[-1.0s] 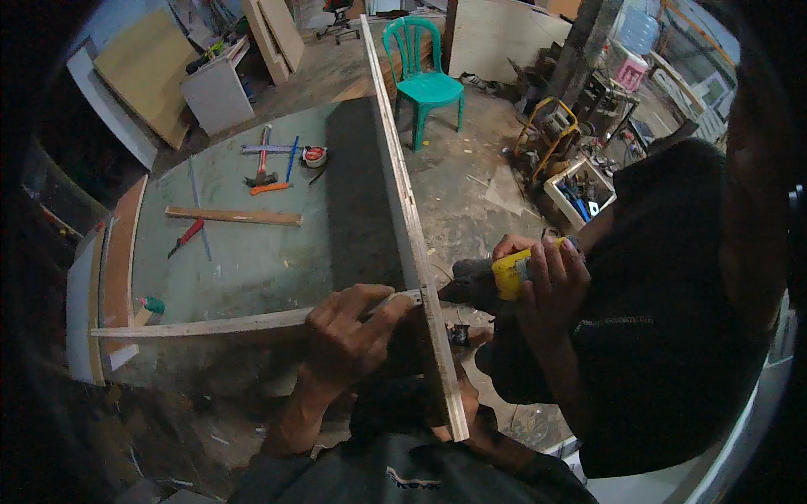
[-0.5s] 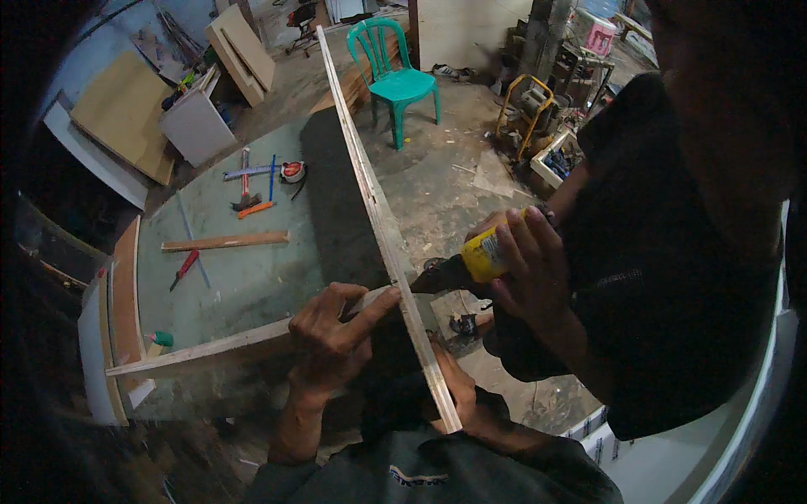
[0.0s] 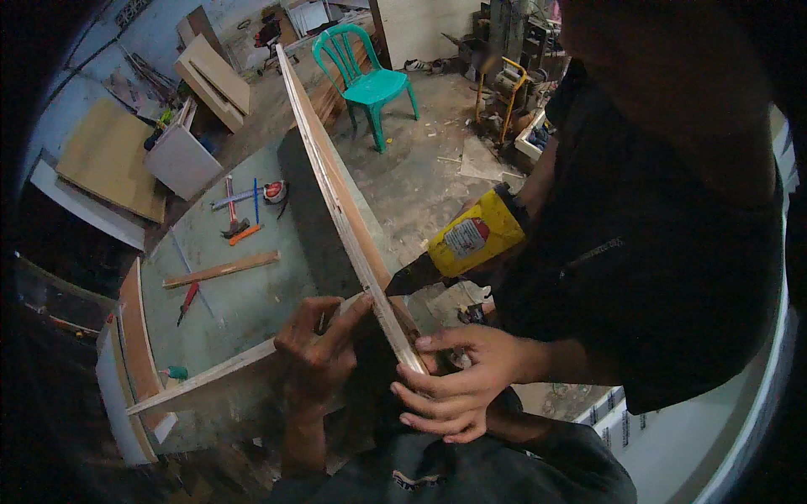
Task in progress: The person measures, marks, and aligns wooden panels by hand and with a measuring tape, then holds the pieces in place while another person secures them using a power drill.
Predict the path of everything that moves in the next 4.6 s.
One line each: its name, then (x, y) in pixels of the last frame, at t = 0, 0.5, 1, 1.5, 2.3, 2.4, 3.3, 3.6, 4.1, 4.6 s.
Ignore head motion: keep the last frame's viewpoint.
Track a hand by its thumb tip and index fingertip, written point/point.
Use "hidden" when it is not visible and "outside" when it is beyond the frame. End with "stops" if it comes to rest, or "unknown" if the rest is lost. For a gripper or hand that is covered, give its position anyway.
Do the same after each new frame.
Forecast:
left hand: (341, 331)/(366, 299) (341, 332)/(365, 299) (340, 323)/(367, 299) (339, 323)/(365, 298) (355, 330)/(366, 299) (360, 331)/(366, 300) (359, 332)/(332, 288) (365, 334)/(338, 286) (363, 339)/(343, 299) (367, 341)/(341, 306)
right hand: (425, 354)/(405, 373) (420, 351)/(399, 370) (419, 354)/(400, 366) (418, 355)/(398, 368) (417, 362)/(394, 366) (411, 359)/(391, 360) (408, 353)/(388, 345) (420, 358)/(398, 354) (430, 362)/(406, 359) (437, 322)/(397, 331)

